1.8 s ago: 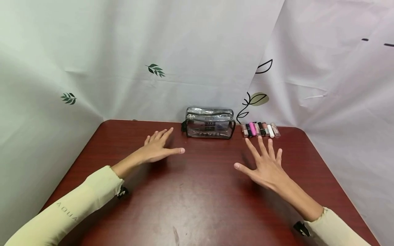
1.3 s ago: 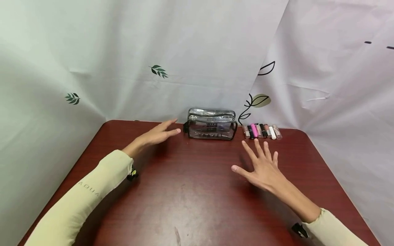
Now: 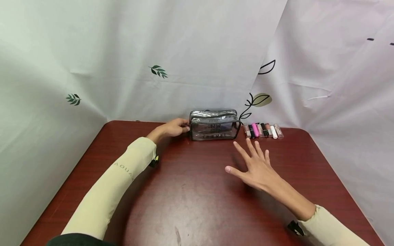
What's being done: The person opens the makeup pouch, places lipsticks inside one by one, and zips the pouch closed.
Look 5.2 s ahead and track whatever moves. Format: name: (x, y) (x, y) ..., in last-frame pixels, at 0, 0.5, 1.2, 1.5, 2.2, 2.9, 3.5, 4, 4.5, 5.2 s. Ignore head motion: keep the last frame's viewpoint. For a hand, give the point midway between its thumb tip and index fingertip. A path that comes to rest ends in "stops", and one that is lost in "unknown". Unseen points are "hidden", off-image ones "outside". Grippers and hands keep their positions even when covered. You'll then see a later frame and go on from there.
clear makeup pouch with black trim: (214, 125) (219, 127) (227, 124) (229, 124) (230, 125) (229, 127) (224, 132) (221, 136) stops
left hand: (188, 128) (193, 141) (205, 141) (208, 141) (210, 141) (209, 142) (202, 146) (200, 145) (205, 135) (206, 140)
right hand: (229, 155) (222, 154) (216, 142) (216, 140) (217, 137) (214, 134) (210, 132) (216, 129) (214, 129) (226, 125)

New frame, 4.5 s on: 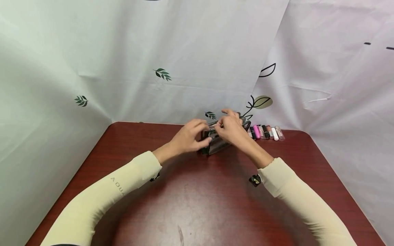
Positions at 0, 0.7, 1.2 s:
right hand: (217, 130) (228, 126) (244, 122)

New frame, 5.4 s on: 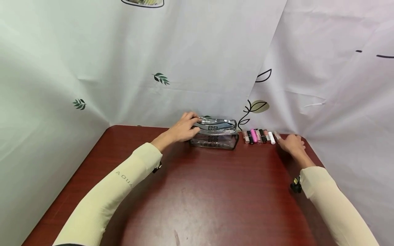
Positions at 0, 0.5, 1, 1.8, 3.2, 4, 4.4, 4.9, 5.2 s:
clear silvery lipstick tube: (278, 137) (281, 135) (275, 130) (255, 121) (223, 118) (213, 125) (215, 128) (220, 144) (220, 144)
right hand: (284, 140) (285, 136) (275, 134) (260, 127) (229, 121) (220, 126) (218, 125) (219, 123) (222, 121)

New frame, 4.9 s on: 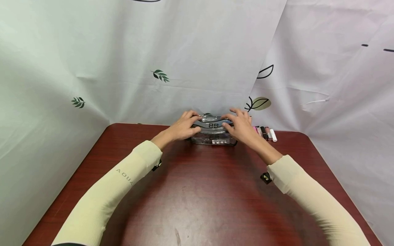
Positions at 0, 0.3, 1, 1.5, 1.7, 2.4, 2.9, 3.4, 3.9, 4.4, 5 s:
right hand: (220, 121) (223, 119) (237, 114) (250, 116) (254, 118) (266, 126) (273, 130) (277, 136) (277, 139) (279, 142) (282, 140)

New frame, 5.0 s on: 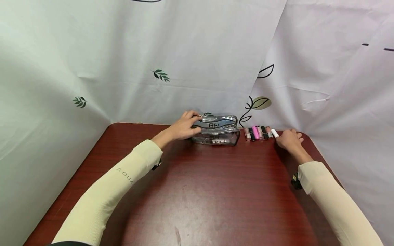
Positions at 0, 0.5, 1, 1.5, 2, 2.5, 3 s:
white lipstick tube: (275, 134) (275, 130) (270, 124) (261, 120) (251, 117) (242, 114) (234, 114)
right hand: (282, 140) (281, 137) (274, 133) (266, 125) (256, 121) (246, 119) (238, 118)

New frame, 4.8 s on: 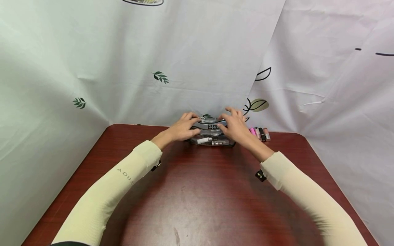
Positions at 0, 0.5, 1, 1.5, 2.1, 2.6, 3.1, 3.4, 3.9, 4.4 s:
right hand: (216, 123) (217, 122) (224, 119) (234, 117) (246, 119) (252, 121) (259, 124) (263, 126) (265, 131) (268, 134)

